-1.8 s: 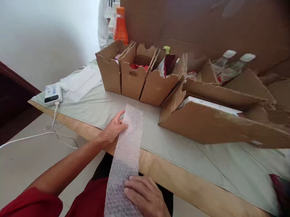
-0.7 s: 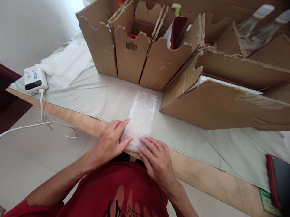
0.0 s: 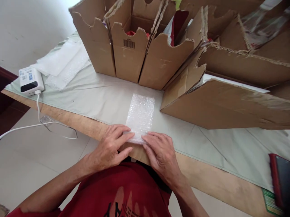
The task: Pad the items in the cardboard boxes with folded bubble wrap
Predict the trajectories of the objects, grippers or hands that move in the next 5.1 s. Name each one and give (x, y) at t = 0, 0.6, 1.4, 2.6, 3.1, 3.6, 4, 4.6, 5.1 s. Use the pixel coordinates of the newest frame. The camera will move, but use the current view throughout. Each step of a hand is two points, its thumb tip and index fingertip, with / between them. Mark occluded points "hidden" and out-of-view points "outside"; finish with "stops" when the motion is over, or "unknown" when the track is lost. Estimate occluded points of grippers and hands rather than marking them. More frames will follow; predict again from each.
bubble wrap strip: (140, 119) (139, 121) (137, 124) (161, 145) outside (232, 60) (210, 70) (207, 76) (207, 76)
left hand: (129, 143)/(134, 135) (129, 135)/(137, 127) (132, 129)/(125, 110) (148, 148)/(158, 123) (158, 109)/(156, 104) (156, 112)/(157, 109) (155, 113)/(158, 110) (154, 113)/(157, 110) (188, 108)/(181, 76)
right hand: (147, 143)/(140, 138) (147, 135)/(140, 130) (146, 134)/(141, 128) (171, 147)/(171, 124) unknown

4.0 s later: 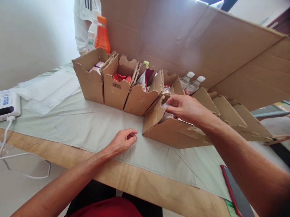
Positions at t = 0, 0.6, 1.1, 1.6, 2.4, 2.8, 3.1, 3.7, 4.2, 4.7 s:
cardboard box with white carton: (179, 128) (179, 128) (179, 128) (157, 124) (184, 139) (183, 134) (188, 134) (198, 120) (197, 106) (197, 106)
cardboard box with red and clear snack pack: (170, 84) (170, 84) (170, 84) (170, 84) (170, 84) (170, 84) (170, 84) (170, 84) (170, 84) (168, 98)
left hand: (137, 137)/(139, 134) (136, 137)/(138, 135) (159, 134)/(152, 110) (136, 140)/(128, 127) (153, 165)/(147, 137) (167, 181)/(167, 150) (171, 186)/(175, 156) (195, 166)/(189, 139) (179, 162)/(184, 148) (155, 199)/(163, 187)
right hand: (166, 108)/(165, 109) (174, 107)/(174, 109) (202, 147)/(207, 138) (185, 149)/(186, 142) (200, 149)/(200, 138) (203, 134)/(204, 123) (205, 134)/(200, 123) (203, 137)/(189, 135) (203, 137)/(189, 137) (178, 115)/(177, 107)

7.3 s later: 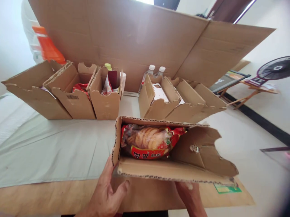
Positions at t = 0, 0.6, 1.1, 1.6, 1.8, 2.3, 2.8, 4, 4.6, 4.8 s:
cardboard box with red and clear snack pack: (168, 151) (171, 125) (173, 120) stops
bubble wrap strip: hidden hidden hidden hidden hidden outside (50, 154) (106, 153) (102, 158) (103, 155)
left hand: (124, 176)/(117, 152) (138, 154)/(135, 134) (143, 160)/(138, 134) (65, 154)/(68, 141) (72, 156)/(72, 143) (72, 154)/(71, 139) (35, 147)/(56, 139) (93, 166)/(97, 150) (93, 168)/(99, 157) (93, 167)/(98, 154)
right hand: (169, 168)/(168, 168) (177, 147)/(176, 143) unknown

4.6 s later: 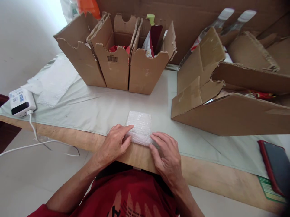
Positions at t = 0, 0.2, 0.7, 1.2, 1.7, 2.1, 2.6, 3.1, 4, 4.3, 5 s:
cardboard box with red and clear snack pack: (233, 104) (233, 104) (233, 104) (233, 104) (233, 104) (233, 104) (233, 104) (243, 117) (235, 110) (182, 122) (192, 123)
bubble wrap strip: (139, 128) (139, 126) (138, 128) (134, 133) (139, 147) (146, 148) (219, 161) outside (219, 137) (200, 140) (200, 140)
left hand: (129, 135)/(134, 127) (129, 133)/(133, 125) (130, 130)/(134, 122) (130, 136)/(122, 118) (138, 148)/(138, 131) (142, 147)/(152, 138) (221, 115)/(250, 94) (216, 123)/(242, 125) (208, 118)/(202, 95) (157, 128)/(152, 124) (151, 118)/(149, 102)
right hand: (152, 143)/(148, 138) (147, 143)/(141, 137) (149, 140)/(146, 132) (147, 139)/(140, 134) (149, 153)/(146, 149) (157, 152)/(155, 138) (254, 170)/(248, 163) outside (283, 136)/(272, 130) (232, 148)/(225, 145) (207, 163)/(213, 151)

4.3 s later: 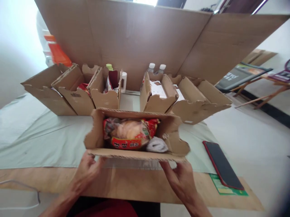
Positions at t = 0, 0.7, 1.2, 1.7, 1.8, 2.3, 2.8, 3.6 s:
cardboard box with red and clear snack pack: (135, 136) (138, 135) (147, 130) (141, 112) (138, 107) (123, 87) stops
cardboard box with maroon and white pouch: (106, 92) (106, 92) (106, 92) (106, 92) (106, 92) (106, 92) (106, 92) (113, 137)
left hand: (111, 145)/(110, 142) (107, 136)/(108, 123) (132, 151)/(124, 128) (122, 128)/(123, 118) (121, 127)/(121, 118) (114, 125)/(113, 116) (114, 124)/(112, 117) (72, 134)/(66, 125)
right hand: (162, 149)/(162, 149) (152, 167)/(157, 156) (156, 151)/(158, 147) (142, 137)/(145, 139) (141, 130)/(143, 134) (121, 124)/(118, 118) (117, 110)/(116, 102) (143, 155)/(139, 153)

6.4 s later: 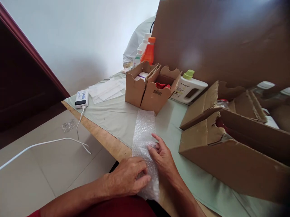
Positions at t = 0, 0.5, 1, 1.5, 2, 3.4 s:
bubble wrap strip: (145, 151) (162, 165) (161, 168) (164, 151) (163, 153) (162, 158)
left hand: (146, 176)/(146, 177) (135, 180)/(151, 175) (134, 187)/(154, 187) (149, 163)/(155, 149) (148, 176)/(159, 170) (152, 159)/(156, 152)
right hand: (149, 144)/(151, 134) (170, 162)/(172, 152) (178, 214)/(168, 196) (183, 205)/(181, 188) (168, 183)/(159, 175) (171, 178)/(167, 168)

